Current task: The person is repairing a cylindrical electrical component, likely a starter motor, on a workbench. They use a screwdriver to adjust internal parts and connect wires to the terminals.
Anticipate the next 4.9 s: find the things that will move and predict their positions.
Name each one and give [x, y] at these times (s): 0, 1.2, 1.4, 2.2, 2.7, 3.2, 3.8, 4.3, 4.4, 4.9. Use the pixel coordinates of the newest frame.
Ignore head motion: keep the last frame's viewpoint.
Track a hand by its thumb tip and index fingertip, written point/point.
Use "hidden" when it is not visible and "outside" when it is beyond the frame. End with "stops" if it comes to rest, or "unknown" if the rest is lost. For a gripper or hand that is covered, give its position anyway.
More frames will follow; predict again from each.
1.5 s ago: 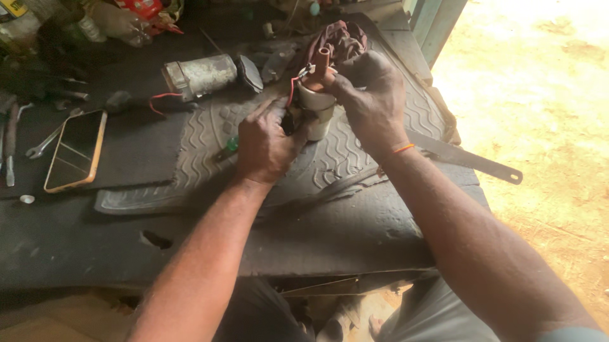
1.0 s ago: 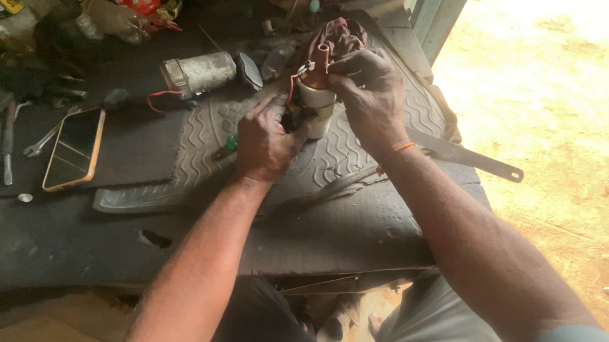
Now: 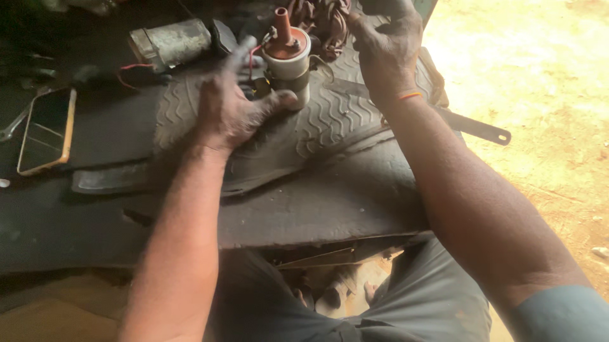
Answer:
white cylindrical ignition coil with red cap and bracket: [287, 68] [287, 68] [287, 68] [287, 68] [287, 68] [299, 71] [312, 76] [311, 76] [312, 75] [303, 91]
left hand: [294, 102]/[255, 36] [167, 167]/[161, 157] [161, 161]/[157, 152] [173, 168]/[169, 159] [186, 139]/[176, 124] [305, 47]/[299, 24] [273, 40]/[278, 57] [269, 43]/[269, 59] [270, 47]/[270, 66] [228, 43]/[230, 63]
right hand: [350, 12]/outside [409, 262]/[405, 257] [414, 287]/[411, 280] [414, 324]/[411, 308] [317, 103]/[332, 43] [328, 66]/[330, 73] [350, 54]/[352, 45] [340, 105]/[335, 64] [329, 102]/[334, 58] [338, 118]/[325, 66]

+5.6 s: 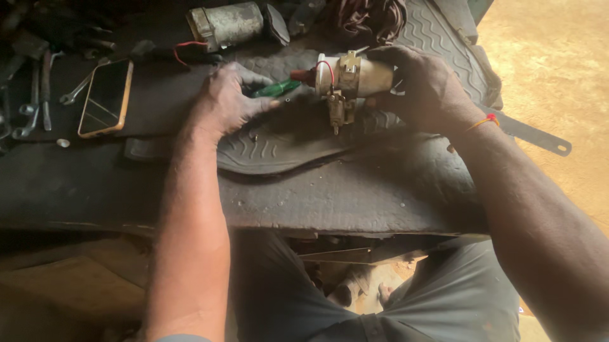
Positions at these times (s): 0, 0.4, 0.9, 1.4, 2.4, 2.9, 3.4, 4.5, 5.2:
white cylindrical ignition coil with red cap and bracket: [349, 76] [362, 71] [370, 76] stops
green screwdriver handle: [275, 90] [246, 78] [253, 78] stops
small metal screw: hidden [241, 113] [241, 113] hidden hidden [366, 50] [377, 53] [385, 56] [385, 57]
left hand: [271, 101]/[266, 82] [236, 81]/[231, 64] [230, 97]/[231, 90] [244, 110]/[237, 103] [275, 96]/[278, 91] [365, 39]/[368, 41] [375, 45]/[378, 46] [379, 50]/[383, 50] [376, 51]/[378, 52]
right hand: [373, 102]/[371, 55] [383, 96]/[386, 47] [415, 53]/[416, 17] [414, 56]/[417, 19] [414, 55]/[425, 11] [387, 65]/[394, 46] [386, 57]/[390, 48] [392, 56]/[400, 54] [392, 59]/[399, 55]

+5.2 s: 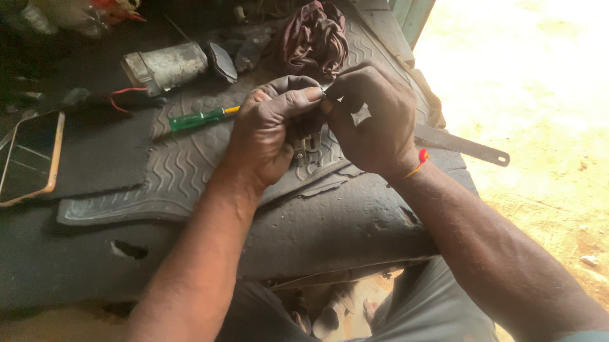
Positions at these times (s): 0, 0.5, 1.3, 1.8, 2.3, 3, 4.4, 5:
white cylindrical ignition coil with red cap and bracket: [314, 122] [314, 122] [308, 104] [306, 108] stops
left hand: [312, 90]/[314, 90] [303, 83]/[309, 77] [293, 144]/[304, 129] [296, 94]/[291, 78] [293, 89]/[281, 77] [306, 77]/[288, 79] [310, 81]/[295, 74] [305, 83]/[294, 75]
right hand: [329, 96]/[334, 93] [340, 81]/[340, 80] [363, 60]/[367, 58] [367, 58]/[368, 60] [359, 67]/[359, 66] [324, 87]/[325, 80] [324, 89]/[323, 83] [329, 90]/[316, 86]

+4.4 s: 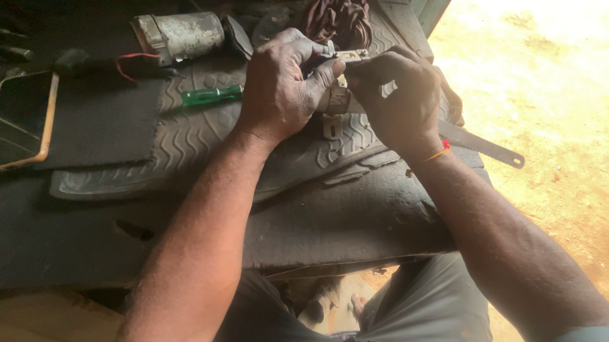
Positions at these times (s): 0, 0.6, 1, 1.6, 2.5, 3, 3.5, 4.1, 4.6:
white cylindrical ignition coil with red cap and bracket: [339, 96] [337, 96] [337, 96] [334, 95] [331, 92] [329, 91] [327, 90] [332, 89] [333, 90]
left hand: [344, 66]/[327, 57] [336, 68]/[324, 58] [333, 68]/[321, 59] [332, 53]/[317, 66] [330, 47]/[324, 51] [330, 48]/[325, 50] [329, 47]/[324, 48] [330, 43]/[322, 49] [327, 37]/[321, 55]
right hand: [355, 77]/[355, 70] [360, 78]/[348, 72] [353, 80]/[346, 78] [353, 78]/[340, 73] [347, 76]/[342, 75] [342, 75]/[345, 71] [335, 74]/[347, 71] [348, 77]/[341, 65] [351, 76]/[346, 63]

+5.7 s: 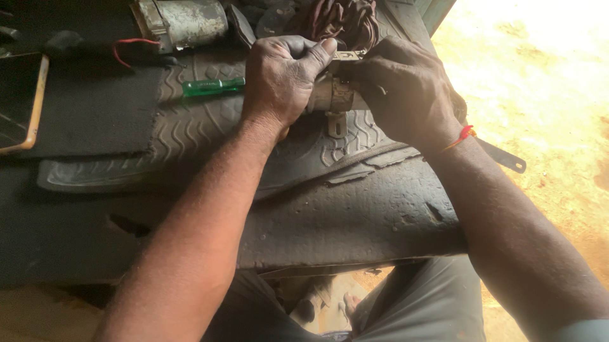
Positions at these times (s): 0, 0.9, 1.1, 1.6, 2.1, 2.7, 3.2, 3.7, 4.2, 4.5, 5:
white cylindrical ignition coil with red cap and bracket: [338, 93] [338, 96] [337, 94] [336, 95] [332, 97] [337, 91] [335, 117] [336, 95] [342, 91] stops
green screwdriver handle: [212, 87] [212, 87] [212, 87] [212, 87] [212, 87] [212, 87] [210, 85] [322, 63] [481, 33] [478, 41] [423, 51]
yellow-sleeved screwdriver shaft: hidden [246, 82] [246, 82] [246, 82] [246, 82] [246, 82] [309, 85] [366, 88] [419, 90] [417, 94] [416, 117]
left hand: [333, 41]/[318, 76] [340, 71]/[344, 45] [339, 83]/[340, 52] [337, 80]/[339, 52] [339, 83]/[339, 58] [340, 83]/[338, 61] [330, 82]/[329, 55] [339, 86]/[335, 61] [343, 83]/[343, 60] [343, 81]/[344, 57] [341, 83]/[340, 61]
right hand: [353, 79]/[345, 75] [356, 77]/[343, 79] [354, 80]/[342, 73] [350, 84]/[343, 73] [356, 89]/[346, 77] [227, 48]/[201, 40] [243, 73]/[238, 69] outside [471, 43]/[471, 29] [462, 55]/[458, 35] [421, 73]/[408, 72]

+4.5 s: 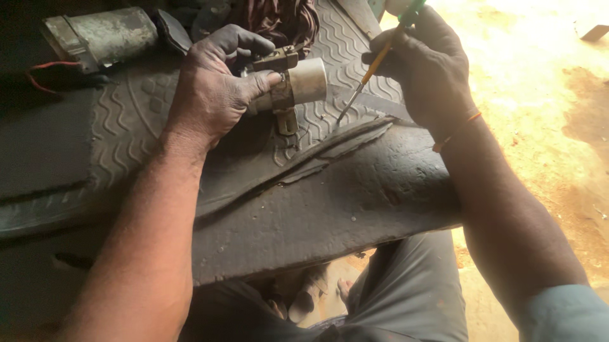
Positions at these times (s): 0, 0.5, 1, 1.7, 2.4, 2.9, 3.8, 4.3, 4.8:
green screwdriver handle: [412, 11] [360, 31] outside [326, 71] [320, 101] stops
yellow-sleeved screwdriver shaft: [368, 75] [373, 99] [376, 86] [398, 150] [371, 179] [355, 174] [302, 1] [304, 2] [294, 2]
right hand: [403, 28]/[395, 5] [367, 53]/[355, 54] [367, 32]/[363, 73] [354, 96]/[367, 130] [353, 143]/[350, 94] [368, 159]/[355, 144] [293, 11]/outside [297, 17]/[303, 1] [280, 19]/[299, 29]

